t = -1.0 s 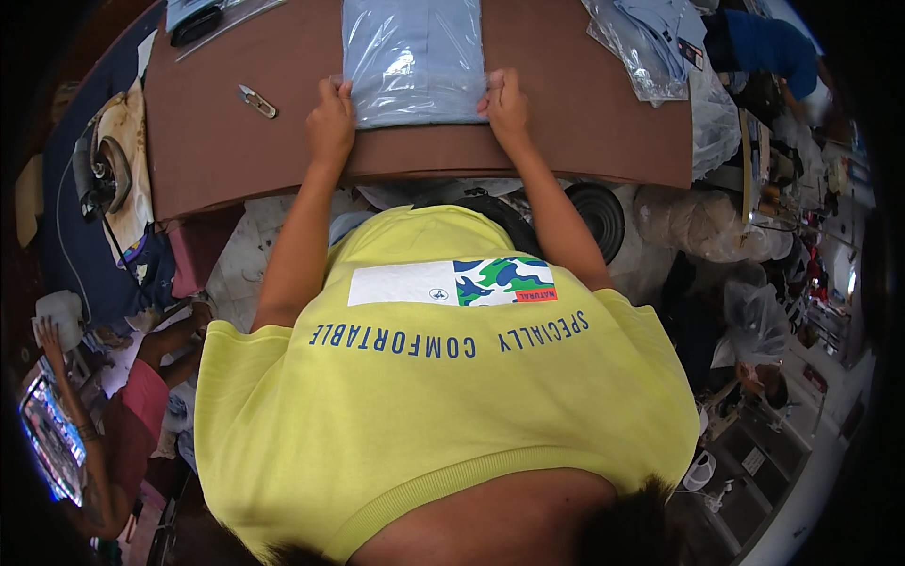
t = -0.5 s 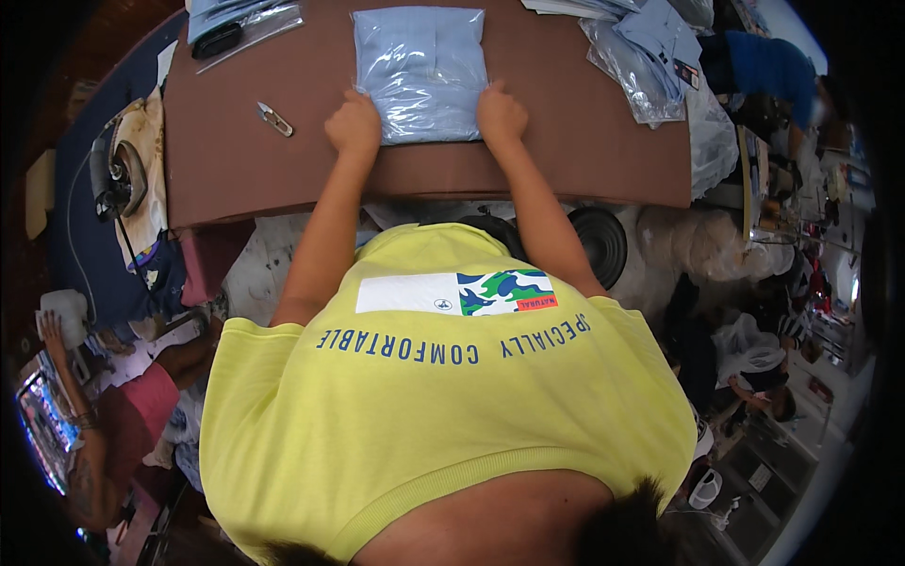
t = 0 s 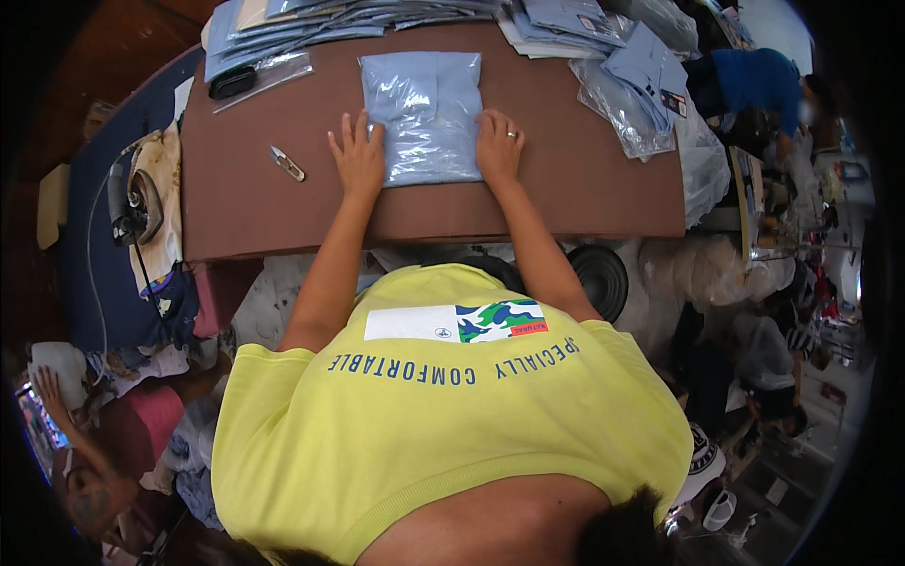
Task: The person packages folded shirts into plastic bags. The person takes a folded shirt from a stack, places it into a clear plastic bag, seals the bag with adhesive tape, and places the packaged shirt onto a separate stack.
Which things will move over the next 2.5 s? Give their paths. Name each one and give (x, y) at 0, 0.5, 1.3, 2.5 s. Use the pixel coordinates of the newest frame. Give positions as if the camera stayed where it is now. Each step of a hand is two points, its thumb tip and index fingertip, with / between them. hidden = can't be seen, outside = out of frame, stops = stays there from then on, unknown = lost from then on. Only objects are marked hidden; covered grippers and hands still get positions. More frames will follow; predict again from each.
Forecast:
folded light blue shirt in clear plastic bag: (424, 117) (426, 188) (444, 153) hidden
left hand: (376, 141)/(377, 124) (371, 262)/(372, 209) (394, 121)/(370, 100) unknown
right hand: (483, 131)/(482, 118) (514, 229)/(483, 196) (496, 103)/(511, 91) unknown

